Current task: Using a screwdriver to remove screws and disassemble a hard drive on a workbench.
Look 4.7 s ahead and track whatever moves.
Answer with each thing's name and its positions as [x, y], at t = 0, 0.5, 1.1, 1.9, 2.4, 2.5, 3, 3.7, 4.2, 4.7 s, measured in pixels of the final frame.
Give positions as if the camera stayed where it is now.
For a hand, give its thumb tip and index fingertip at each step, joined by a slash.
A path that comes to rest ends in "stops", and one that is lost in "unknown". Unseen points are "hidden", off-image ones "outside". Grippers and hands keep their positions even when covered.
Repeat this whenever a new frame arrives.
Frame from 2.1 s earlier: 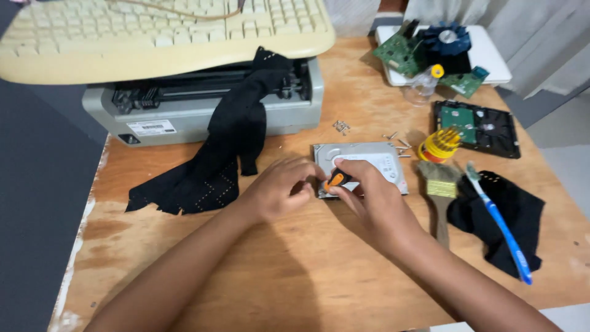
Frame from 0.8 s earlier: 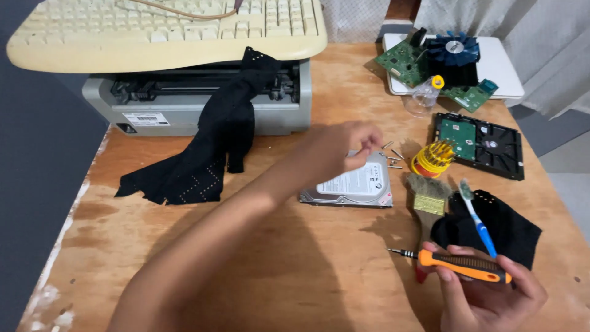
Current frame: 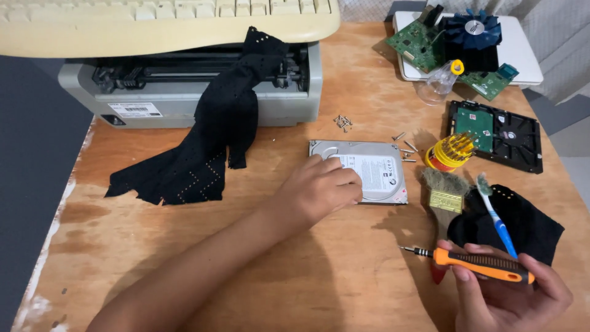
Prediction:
orange and black screwdriver: [472, 263] [474, 265] [508, 259] [395, 177] [393, 179] stops
left hand: [356, 191]/[351, 199] [344, 179]/[338, 204] [349, 190]/[346, 203] [353, 200]/[351, 197] [355, 199]/[352, 198] [354, 201]/[351, 199] [354, 190]/[343, 198] stops
right hand: [460, 261]/[529, 260] [466, 268]/[534, 266] [492, 261]/[563, 256] [388, 189]/[415, 151] [385, 193]/[411, 156] [386, 192]/[413, 155] [385, 193]/[415, 158] stops

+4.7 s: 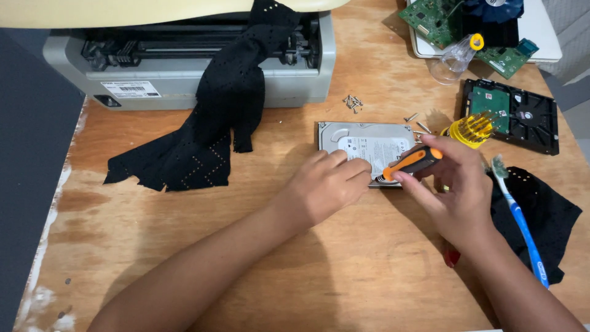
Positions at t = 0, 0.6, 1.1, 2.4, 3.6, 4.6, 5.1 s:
orange and black screwdriver: [407, 164] [413, 162] [438, 155] [480, 149] [459, 158] [421, 168] [405, 170]
left hand: [366, 172]/[357, 182] [367, 181]/[362, 178] [356, 167]/[359, 185] [376, 180]/[379, 174] [363, 169]/[355, 198] [365, 183]/[368, 164] [363, 184]/[368, 154]
right hand: [397, 177]/[431, 141] [403, 177]/[436, 139] [424, 170]/[473, 131] [460, 157]/[533, 121] [440, 171]/[504, 133] [412, 186]/[448, 143] [395, 186]/[427, 147]

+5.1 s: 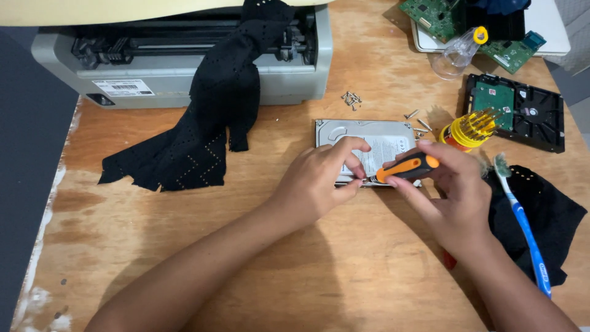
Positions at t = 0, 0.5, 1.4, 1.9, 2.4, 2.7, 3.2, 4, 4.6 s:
orange and black screwdriver: [404, 170] [406, 168] [404, 169] [402, 172] [396, 176] [409, 169] [416, 169] [426, 166] [434, 167]
left hand: [360, 183]/[366, 153] [360, 183]/[369, 156] [361, 184]/[369, 157] [362, 184]/[369, 157] [361, 183]/[368, 156] [360, 184]/[370, 158] [367, 179]/[361, 180] [360, 171]/[364, 174] [365, 179]/[366, 181]
right hand: [393, 186]/[426, 146] [398, 183]/[430, 143] [394, 181]/[429, 145] [397, 188]/[417, 149] [396, 192]/[402, 150] [408, 185]/[421, 144] [414, 184]/[435, 146] [421, 182]/[450, 142] [426, 186]/[458, 144]

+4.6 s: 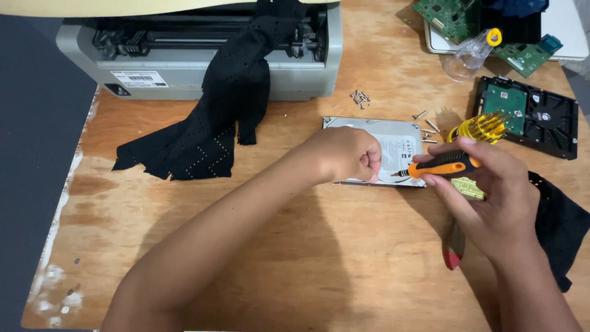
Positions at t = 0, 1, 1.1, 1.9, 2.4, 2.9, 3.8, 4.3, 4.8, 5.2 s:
orange and black screwdriver: [439, 166] [433, 173] [435, 174] [431, 173] [432, 174] [433, 176] [430, 177] [417, 166] [410, 169] [408, 169]
left hand: [370, 177]/[372, 179] [369, 174]/[366, 183] [368, 172]/[364, 183] [368, 176]/[361, 180] [366, 161]/[359, 182] [364, 162]/[356, 183] [371, 173]/[366, 181] [367, 181]/[368, 182] stops
right hand: [431, 185]/[464, 143] [426, 192]/[458, 149] [425, 193]/[460, 150] [422, 192]/[456, 149] [422, 194]/[456, 150] [423, 194]/[459, 153] [420, 195]/[457, 154] [408, 183]/[438, 142] [404, 185]/[429, 146] [402, 186]/[427, 148]

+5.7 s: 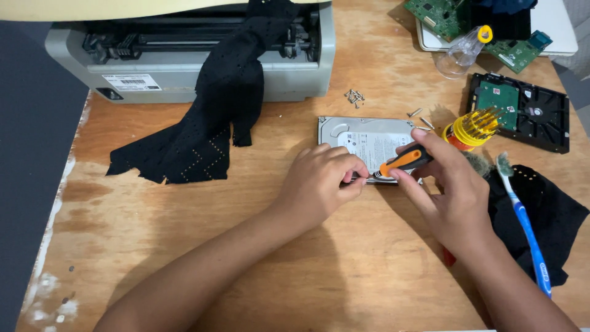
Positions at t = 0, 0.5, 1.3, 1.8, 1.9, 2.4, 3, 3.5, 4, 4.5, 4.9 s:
left hand: [362, 180]/[362, 178] [361, 181]/[361, 178] [360, 180]/[360, 179] [362, 181]/[363, 178] [363, 181]/[363, 178] [362, 180]/[360, 179] [360, 180]/[359, 179] [361, 180]/[358, 178] [361, 181]/[359, 178] [365, 174]/[367, 149] [367, 179]/[366, 152]
right hand: [395, 172]/[421, 136] [392, 180]/[408, 130] [388, 176]/[412, 128] [391, 176]/[415, 129] [392, 177]/[415, 131] [389, 179]/[406, 136] [388, 177]/[410, 136] [388, 178]/[406, 136] [389, 176]/[408, 133] [386, 174]/[406, 129] [385, 176]/[408, 128]

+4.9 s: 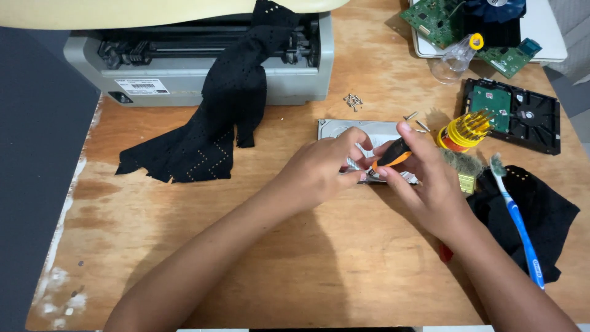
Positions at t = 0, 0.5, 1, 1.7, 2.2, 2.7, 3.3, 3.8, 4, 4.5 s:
orange and black screwdriver: [390, 155] [391, 154] [391, 155] [436, 159] [438, 163] [432, 163] [459, 151] [473, 149] [474, 154] [469, 152]
left hand: [365, 177]/[364, 152] [383, 180]/[374, 140] [368, 182]/[367, 154] [367, 159]/[350, 180] [363, 167]/[358, 178] [362, 176]/[360, 176] [367, 171]/[363, 174] [360, 161]/[360, 172] [360, 151]/[359, 170] [364, 159]/[360, 173]
right hand: [382, 174]/[402, 128] [381, 172]/[401, 126] [387, 169]/[403, 126] [425, 171]/[475, 127] [425, 177]/[477, 135] [421, 176]/[466, 135] [447, 163]/[505, 120] [459, 161]/[527, 121] [457, 164]/[527, 124] [454, 165]/[523, 121]

